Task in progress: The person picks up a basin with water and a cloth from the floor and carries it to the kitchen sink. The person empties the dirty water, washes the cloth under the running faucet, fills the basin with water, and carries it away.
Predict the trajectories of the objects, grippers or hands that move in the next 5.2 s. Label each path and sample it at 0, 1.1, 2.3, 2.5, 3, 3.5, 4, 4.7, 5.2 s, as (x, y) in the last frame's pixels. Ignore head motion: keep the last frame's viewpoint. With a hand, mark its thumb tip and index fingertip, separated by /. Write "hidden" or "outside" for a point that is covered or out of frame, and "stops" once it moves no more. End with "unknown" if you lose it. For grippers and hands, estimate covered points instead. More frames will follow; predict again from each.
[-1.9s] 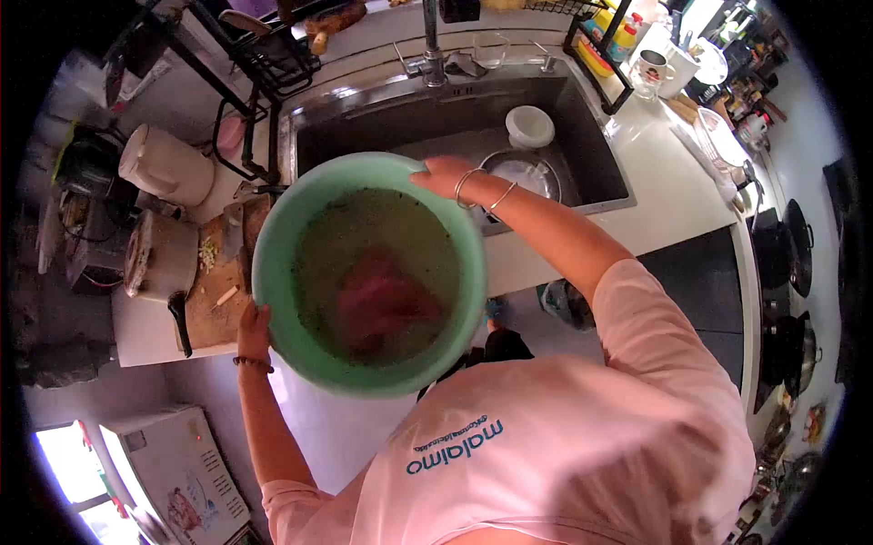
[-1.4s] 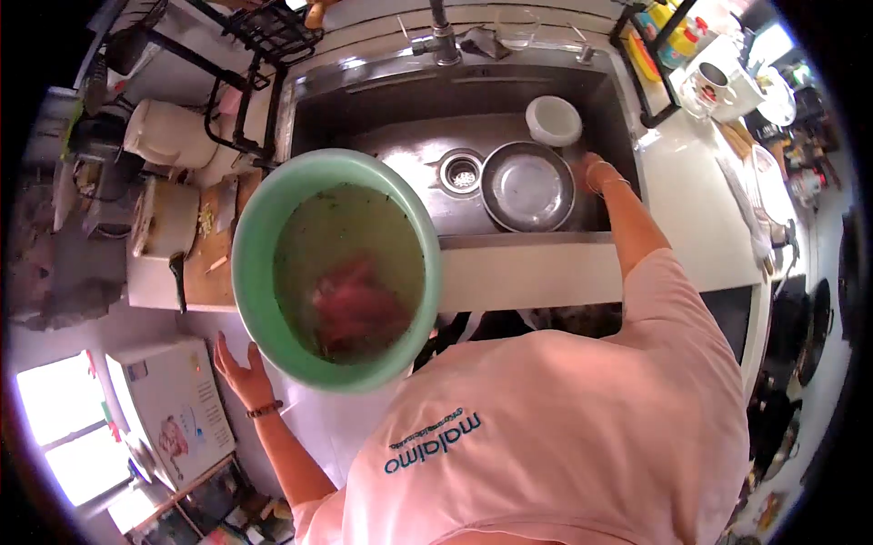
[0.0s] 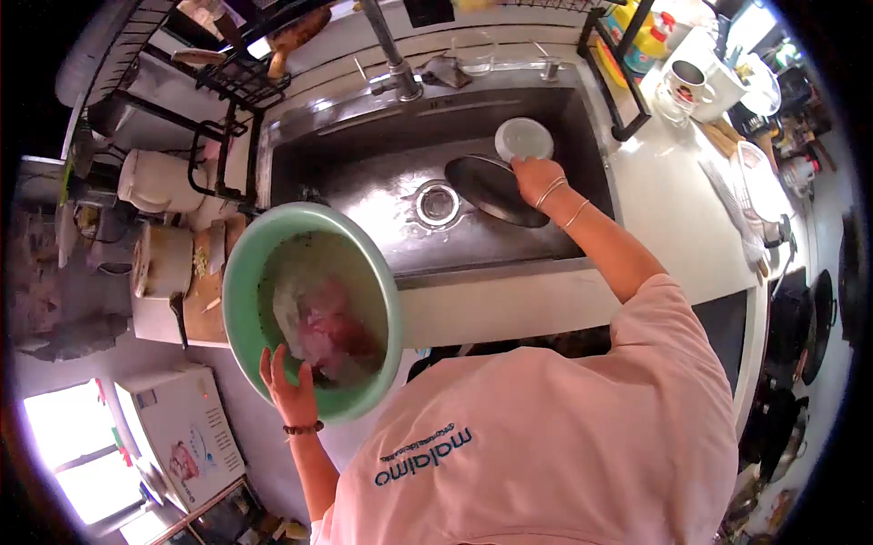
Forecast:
red cloth: (331, 334) (331, 334) (297, 338) (275, 299) (249, 325) (281, 387) (373, 337) (288, 259) (259, 325)
round steel plate: (494, 191) (644, 201) stops
left hand: (303, 364)/(281, 344) (290, 351)/(267, 336) (279, 410)/(271, 405) stops
right hand: (527, 175)/(527, 166) (563, 173)/(567, 152) (273, 318)/(272, 311) (250, 277)/(251, 273) (237, 328)/(238, 320) (297, 414)/(297, 410) (376, 320)/(377, 313) (269, 248)/(269, 248) (228, 319)/(227, 319)

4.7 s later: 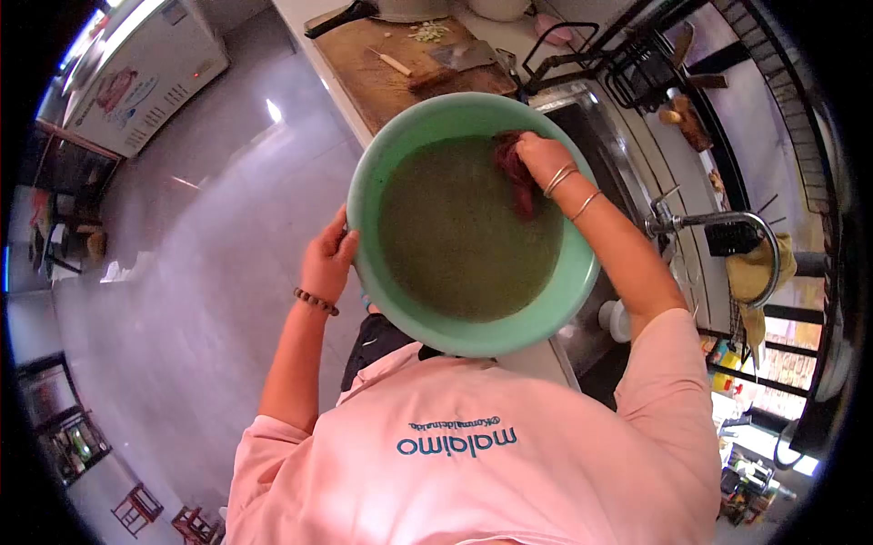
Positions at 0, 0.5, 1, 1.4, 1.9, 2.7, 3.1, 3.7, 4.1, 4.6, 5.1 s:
red cloth: (516, 170) (453, 164) (520, 148) (565, 235) (450, 317) (442, 164) (482, 195) (456, 166) (507, 205) (470, 276) (409, 190)
right hand: (532, 151)/(529, 149) (456, 121)/(451, 117) (558, 117)/(561, 109) (606, 244)/(604, 234) (464, 335)/(461, 319) (484, 121)/(487, 115) (512, 217)/(515, 200) (457, 170)/(443, 162) (515, 204)/(511, 171) (481, 311)/(490, 286) (419, 206)/(421, 203)

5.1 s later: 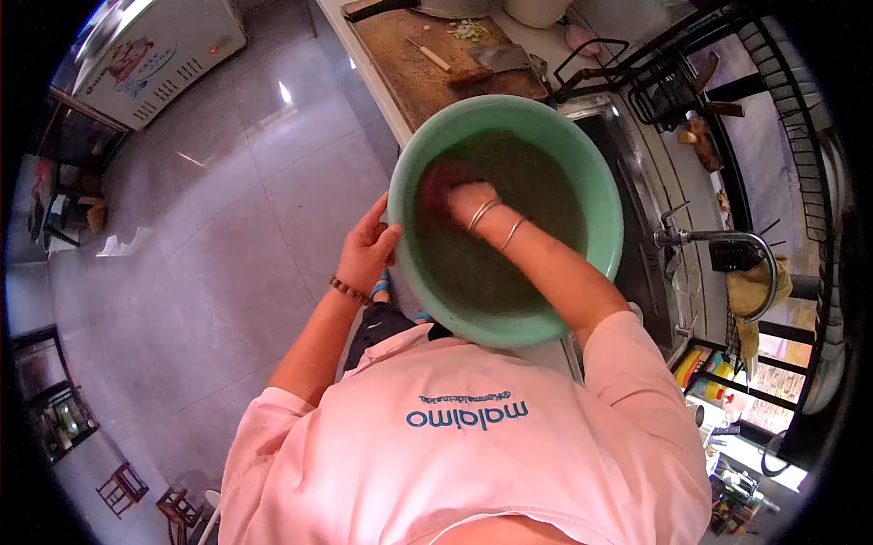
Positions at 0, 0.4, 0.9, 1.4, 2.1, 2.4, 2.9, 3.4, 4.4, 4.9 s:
green plastic basin: (505, 221) (506, 221) (506, 221) (506, 221) (506, 221) (506, 221) (506, 221) (506, 221) (508, 224) (523, 218)
red cloth: (442, 185) (514, 174) (506, 258) (501, 236) (526, 244) (545, 252) (544, 253) (543, 244) (400, 190) (475, 119)
left hand: (398, 223)/(388, 194) (397, 219)/(388, 192) (503, 221)/(512, 222) (490, 187)/(512, 206) (517, 225)/(534, 223) (539, 235)/(550, 233) (555, 256)/(558, 250) (557, 263)/(551, 260) (419, 200)/(415, 179) (496, 153)/(486, 123)
right hand: (449, 202)/(450, 198) (526, 196)/(530, 180) (509, 240)/(512, 231) (522, 254)/(537, 233) (545, 227)/(551, 227) (555, 223)/(544, 219) (543, 227)/(538, 218) (543, 204)/(527, 202) (605, 254)/(625, 243) (600, 243)/(604, 236)

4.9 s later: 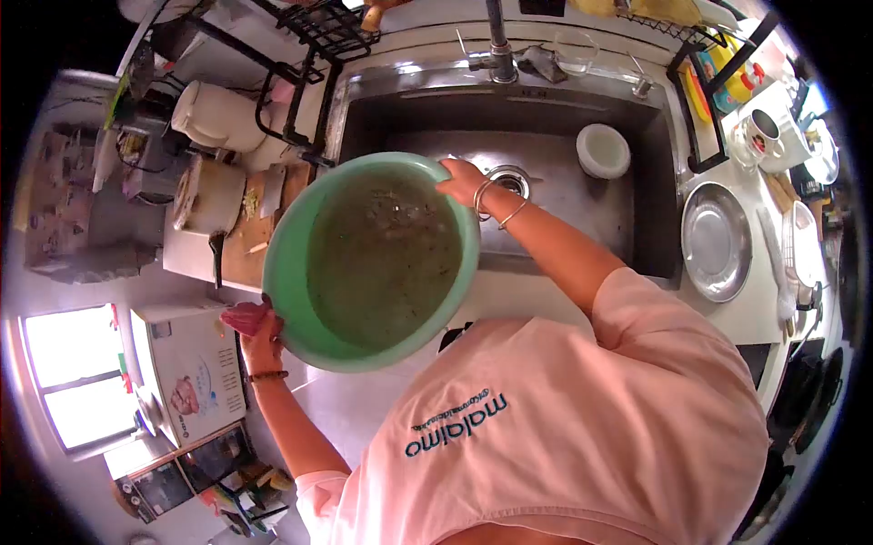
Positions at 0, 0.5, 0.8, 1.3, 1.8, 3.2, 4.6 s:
green plastic basin: (371, 262) (385, 232) (396, 222) (422, 212) (396, 171) (419, 181) (382, 154)
red cloth: (245, 317) (257, 244) (268, 228) (310, 177) (329, 168) (330, 196) (462, 138)
white plastic bowl: (603, 151) (603, 151) (603, 151) (603, 153) (597, 188) (625, 78) (615, 59)
left hand: (272, 308)/(258, 298) (285, 249)/(278, 233) (298, 235)/(289, 219) (340, 182)/(330, 164) (357, 172)/(333, 147) (369, 198)/(343, 173) (486, 158)/(453, 100)
right hand: (437, 183)/(440, 168) (460, 169)/(466, 167) (521, 174)/(519, 169) (607, 162)/(609, 171) (608, 180)/(621, 167) (647, 85)/(645, 91) (488, 243)/(478, 232)

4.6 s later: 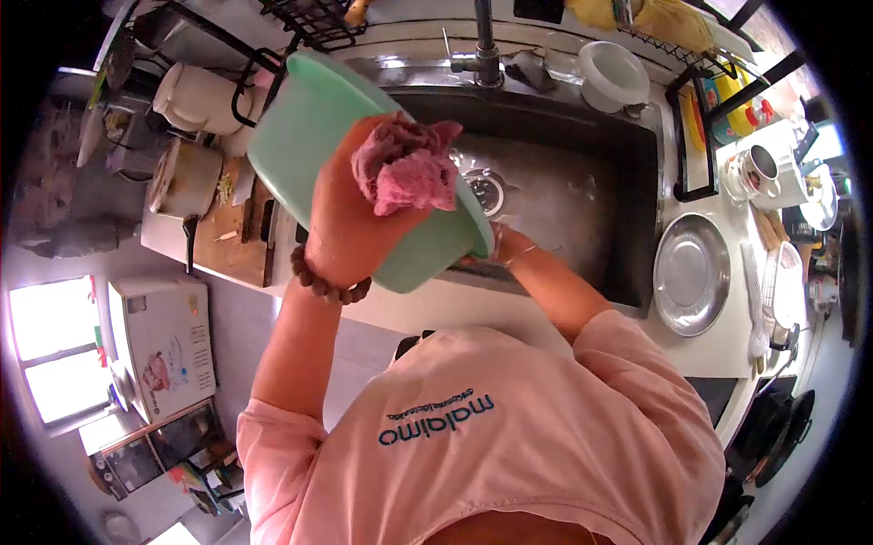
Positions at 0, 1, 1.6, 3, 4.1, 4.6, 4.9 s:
green plastic basin: (348, 157) (419, 173) (396, 172) stops
red cloth: (408, 166) (351, 265) (354, 269) (354, 225) (405, 180) (388, 161) (403, 147)
chrome gooseneck faucet: (484, 25) (484, 25) (484, 25) outside outside stops
left hand: (431, 190)/(403, 122) (369, 278)/(363, 255) (373, 277)/(360, 257) (341, 219)/(351, 214) (396, 171)/(389, 167) (359, 123)/(361, 127) (357, 136)/(365, 140)
right hand: (449, 256)/(440, 243) (509, 153)/(520, 124) (444, 94)/(458, 54) (415, 11)/outside (358, 125)/(357, 134) (384, 157)/(388, 142) (391, 120)/(401, 118)

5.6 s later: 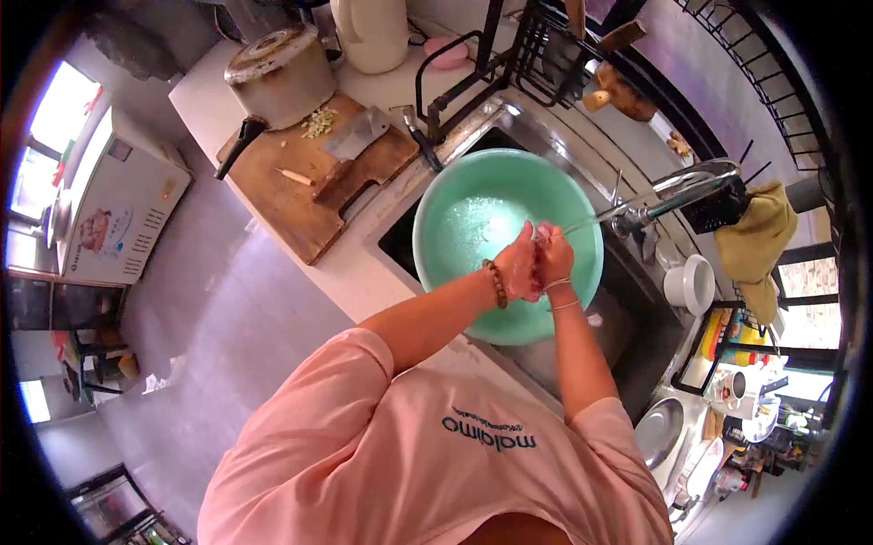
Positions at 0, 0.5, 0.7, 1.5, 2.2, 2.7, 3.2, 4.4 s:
red cloth: (539, 262) (554, 213) (522, 160) (527, 318) (537, 195) (470, 295) (511, 196) (582, 232)
left hand: (530, 223)/(560, 243) (419, 245)/(407, 229) (406, 236)/(410, 232) (430, 259)/(423, 229) (428, 262)/(423, 229) (429, 261)/(422, 228) (433, 262)/(427, 229) (430, 253)/(430, 243)
right hand: (542, 227)/(544, 232) (577, 182)/(577, 180) (524, 146)/(520, 146) (579, 321)/(574, 316) (544, 167)/(544, 166) (502, 316)/(507, 318) (513, 186)/(514, 183) (611, 240)/(609, 234)

